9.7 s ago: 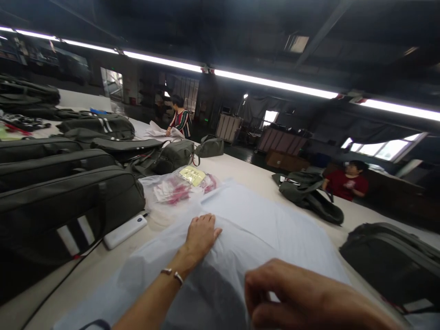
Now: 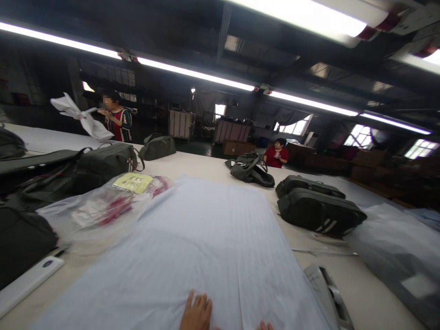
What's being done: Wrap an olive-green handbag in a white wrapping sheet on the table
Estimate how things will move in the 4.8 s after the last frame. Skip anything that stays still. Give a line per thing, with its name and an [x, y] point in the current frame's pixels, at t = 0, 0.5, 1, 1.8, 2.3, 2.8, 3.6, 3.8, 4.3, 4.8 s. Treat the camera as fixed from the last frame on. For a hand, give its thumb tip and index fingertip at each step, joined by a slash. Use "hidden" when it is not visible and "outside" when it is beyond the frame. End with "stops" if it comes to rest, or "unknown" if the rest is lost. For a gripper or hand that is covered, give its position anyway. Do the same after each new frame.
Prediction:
white wrapping sheet: [210, 266] [207, 247] [209, 233] [207, 229] stops
left hand: [210, 313]/[213, 296] [220, 251]/[219, 236] [221, 241]/[222, 229] [223, 226]/[221, 228] [219, 228]/[220, 225] [220, 228]/[220, 219] [213, 227]/[219, 216] [213, 227]/[220, 215] [220, 227]/[222, 221] [221, 229]/[223, 222]

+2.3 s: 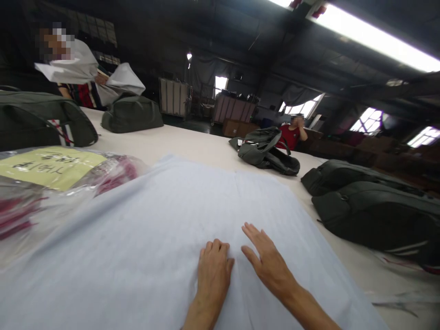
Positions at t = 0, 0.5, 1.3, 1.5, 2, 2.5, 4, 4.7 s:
white wrapping sheet: [206, 257] [206, 246] [206, 247] [205, 247] [204, 248] [202, 248] [218, 239] [219, 238]
left hand: [227, 258]/[229, 251] [227, 255]/[227, 236] [215, 255]/[225, 231] [214, 255]/[228, 230] [227, 256]/[232, 240] [230, 259]/[232, 241] stops
right hand: [246, 253]/[244, 235] [253, 232]/[250, 225] [238, 234]/[241, 224] [235, 233]/[238, 223] [235, 225]/[238, 214] [224, 219]/[230, 207] outside outside

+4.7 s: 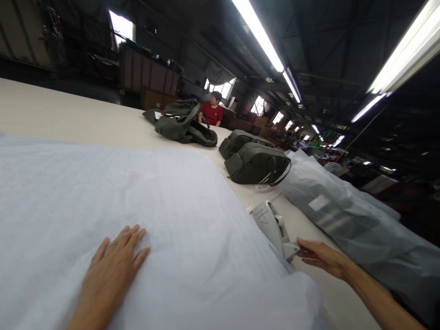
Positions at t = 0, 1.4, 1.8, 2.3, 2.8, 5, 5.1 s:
white wrapping sheet: [120, 238] [91, 266] [83, 266] [85, 268] [81, 270] outside outside
small piece of clear tape: [297, 245] [216, 198] [119, 193] [123, 201] [131, 199] hidden hidden
left hand: [140, 251]/[143, 234] [140, 255]/[147, 234] [149, 251]/[148, 233] [153, 250]/[150, 233] [149, 251]/[149, 233] [147, 277]/[149, 245] [150, 328]/[160, 288]
right hand: [299, 239]/[296, 246] [199, 200]/[201, 197] [117, 199]/[119, 191] [122, 203]/[126, 198] [127, 196]/[143, 191] unknown

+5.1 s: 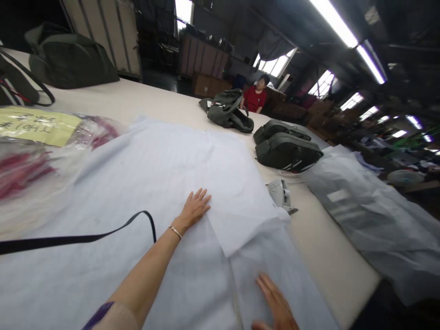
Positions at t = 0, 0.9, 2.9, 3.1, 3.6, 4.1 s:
white wrapping sheet: [186, 220] [183, 247] [180, 271] [175, 270] [185, 247] [185, 251]
left hand: [207, 202]/[210, 193] [229, 327]/[228, 284] outside outside outside outside

